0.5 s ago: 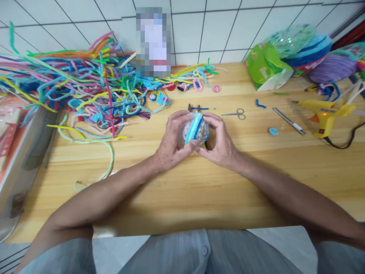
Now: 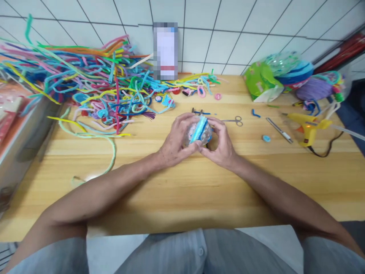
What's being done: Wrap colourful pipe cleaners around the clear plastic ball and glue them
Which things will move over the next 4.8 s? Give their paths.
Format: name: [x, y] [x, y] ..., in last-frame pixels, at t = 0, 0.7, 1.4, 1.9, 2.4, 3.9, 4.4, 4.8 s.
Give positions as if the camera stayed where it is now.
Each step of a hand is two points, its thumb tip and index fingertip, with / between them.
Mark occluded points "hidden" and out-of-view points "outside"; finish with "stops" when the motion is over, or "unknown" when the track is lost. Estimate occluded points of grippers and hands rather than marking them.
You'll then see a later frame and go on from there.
left hand: [201, 145]/[201, 120] [202, 143]/[200, 121] [201, 146]/[201, 122] [204, 148]/[202, 122] [206, 150]/[203, 123] [199, 141]/[199, 118] [195, 132]/[198, 115] [198, 127]/[199, 113]

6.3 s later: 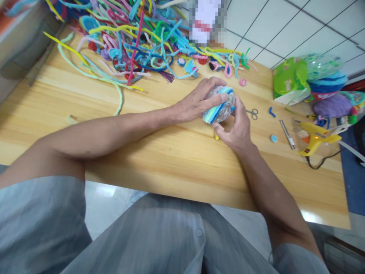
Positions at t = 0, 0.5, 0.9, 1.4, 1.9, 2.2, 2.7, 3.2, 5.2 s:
yellow hot glue gun: [317, 137] [317, 137] [317, 137] [317, 137] [317, 137] [317, 137] [317, 137] [317, 137] [351, 117]
left hand: [225, 101]/[226, 89] [225, 104]/[227, 91] [226, 106]/[226, 91] [221, 109]/[226, 91] [219, 110]/[223, 91] [219, 110]/[223, 91] [216, 120]/[224, 90] unknown
right hand: [209, 127]/[229, 94] [208, 126]/[231, 93] [209, 125]/[228, 94] [208, 126]/[232, 94] [205, 127]/[229, 94] [205, 126]/[224, 93] [207, 123]/[225, 92] [219, 121]/[247, 80] [315, 124]/[314, 121]

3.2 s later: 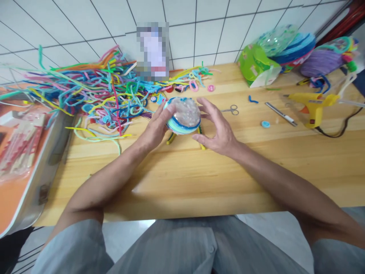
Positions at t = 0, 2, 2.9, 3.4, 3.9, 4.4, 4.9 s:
yellow hot glue gun: [314, 105] [323, 79] [220, 120] [218, 120] [221, 117] stops
right hand: [191, 138]/[196, 99] [296, 97]/[294, 93] [222, 132]/[224, 134] [221, 132]/[223, 134] [223, 129]/[222, 131] stops

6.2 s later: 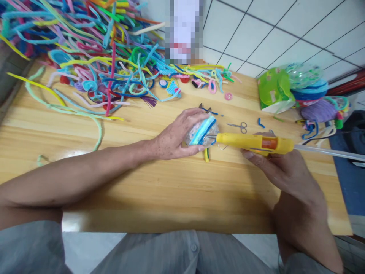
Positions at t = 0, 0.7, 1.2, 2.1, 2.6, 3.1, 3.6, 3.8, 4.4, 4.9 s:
yellow hot glue gun: hidden hidden [266, 142] outside [327, 143] [313, 144] stops
hot pink pipe cleaner: [112, 78] [112, 78] [112, 78] [112, 78] [112, 78] [112, 78] [112, 78] [110, 79] [48, 17] [259, 59]
left hand: [202, 151]/[212, 117] [202, 151]/[213, 118] [201, 150]/[213, 118] [202, 148]/[212, 117] [201, 148]/[211, 118] [204, 150]/[212, 118] [208, 149]/[212, 118] [210, 149]/[216, 118] [209, 147]/[214, 117] [204, 148]/[211, 117]
right hand: [244, 152]/[242, 153] [245, 149]/[243, 150] [243, 152]/[241, 152] [308, 139]/[301, 139] [295, 142]/[296, 146] unknown

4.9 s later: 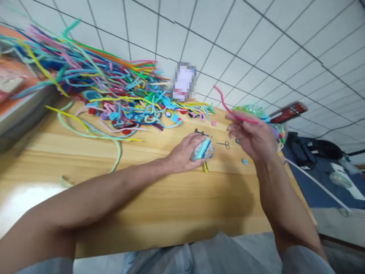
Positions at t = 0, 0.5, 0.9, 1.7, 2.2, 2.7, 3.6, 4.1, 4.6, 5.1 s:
hot pink pipe cleaner: [234, 113] [236, 124] [233, 129] [231, 127] [232, 132] [231, 135] [231, 136] [231, 136] [227, 137] [228, 138]
right hand: [242, 119]/[235, 113] [230, 145]/[228, 144] [220, 143]/[216, 146] [212, 149]/[215, 148] [207, 149]/[212, 148] [206, 149]/[212, 148] [207, 149]/[211, 148] [206, 148]/[211, 149] [209, 147]/[211, 146] [205, 150]/[209, 148]

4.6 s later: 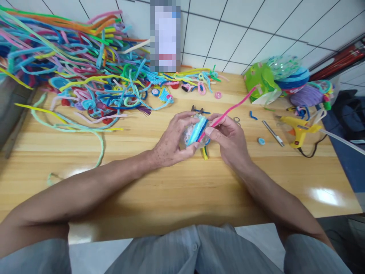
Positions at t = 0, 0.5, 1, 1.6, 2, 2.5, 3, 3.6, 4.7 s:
hot pink pipe cleaner: [229, 111] [230, 112] [225, 114] [227, 115] [222, 119] [226, 120] [222, 120] [219, 123] [216, 124]
left hand: [199, 146]/[202, 121] [201, 150]/[203, 122] [200, 148]/[203, 120] [201, 146]/[205, 120] [199, 146]/[204, 120] [204, 147]/[209, 120] [203, 149]/[204, 120] [200, 145]/[201, 122] [202, 146]/[201, 122]

